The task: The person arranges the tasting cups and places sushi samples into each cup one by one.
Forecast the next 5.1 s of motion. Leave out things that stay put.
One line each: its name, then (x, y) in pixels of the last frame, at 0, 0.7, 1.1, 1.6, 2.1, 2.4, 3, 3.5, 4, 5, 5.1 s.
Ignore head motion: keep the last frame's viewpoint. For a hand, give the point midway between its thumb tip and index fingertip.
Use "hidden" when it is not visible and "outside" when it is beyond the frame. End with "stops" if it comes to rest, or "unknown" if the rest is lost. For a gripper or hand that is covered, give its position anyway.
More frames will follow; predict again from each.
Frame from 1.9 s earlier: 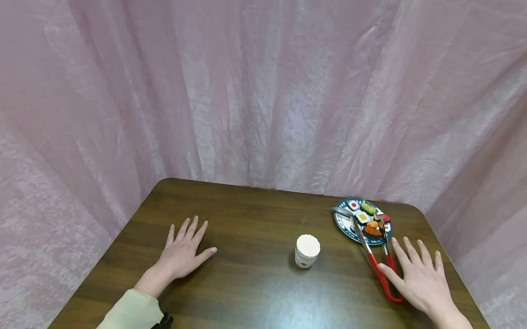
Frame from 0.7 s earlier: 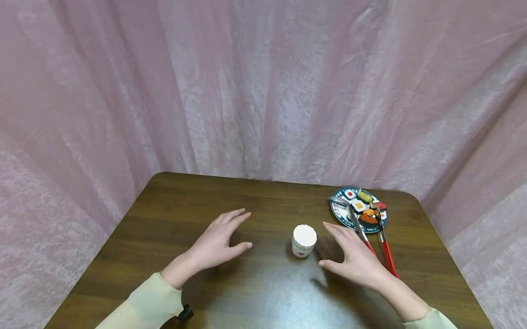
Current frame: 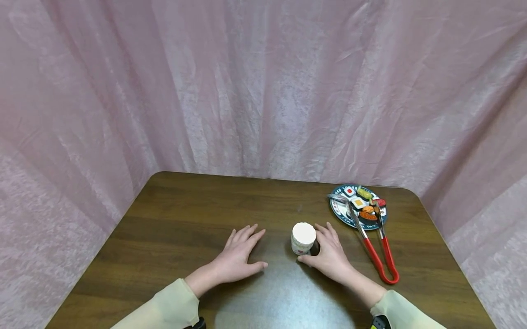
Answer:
white paper tasting cup: (303, 236) (288, 244) (286, 244) (286, 246) (286, 245) (286, 245) (286, 241) (265, 218) (228, 201) (218, 190) (217, 191)
stack of patterned paper cups: (302, 242) (287, 250) stops
left hand: (263, 245) (266, 242) (279, 241) (284, 242) (286, 243) (286, 242) (285, 238) (264, 217) (228, 200) (216, 188) (216, 188)
right hand: (300, 245) (283, 250) stops

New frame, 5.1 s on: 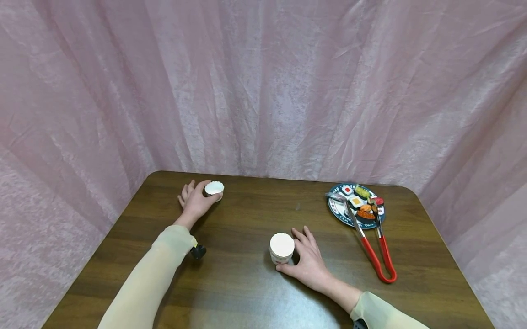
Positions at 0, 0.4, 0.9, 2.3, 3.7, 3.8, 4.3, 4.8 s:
left hand: (213, 187) (213, 186) (209, 185) (216, 179) (276, 239) (277, 241) (280, 244) (280, 244)

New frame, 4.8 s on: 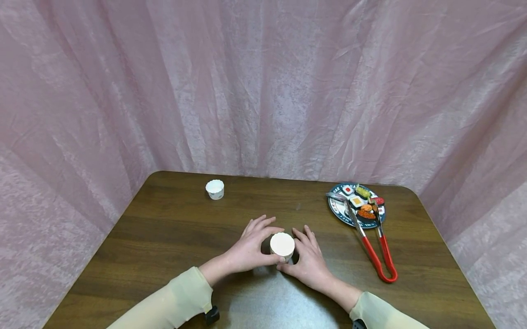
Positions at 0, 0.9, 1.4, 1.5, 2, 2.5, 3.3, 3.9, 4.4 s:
white paper tasting cup: (282, 246) (282, 242) (280, 234) (279, 232) (270, 219) (260, 207) (247, 190) (241, 190) (240, 190)
left hand: (281, 244) (282, 240) (280, 234) (279, 232) (269, 219) unknown

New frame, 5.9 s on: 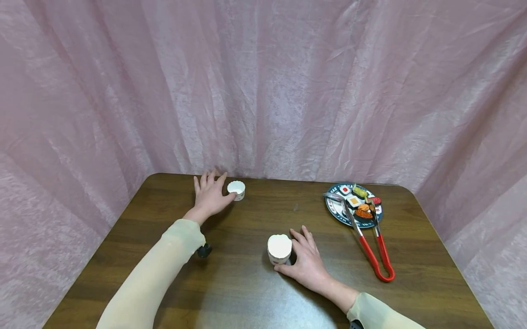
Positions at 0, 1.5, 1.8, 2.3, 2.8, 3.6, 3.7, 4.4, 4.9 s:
left hand: (229, 183) (266, 203) (272, 213) (282, 232) stops

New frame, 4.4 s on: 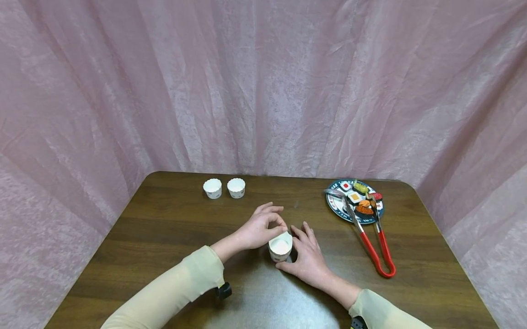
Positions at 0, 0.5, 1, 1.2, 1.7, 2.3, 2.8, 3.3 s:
green paper tasting cup: (281, 245) (281, 243) (281, 242) (281, 242) (281, 241) (276, 224) (264, 203) (260, 191)
left hand: (282, 229) (281, 228) (281, 227) (282, 226) (283, 224) (277, 208) (264, 189) (260, 178)

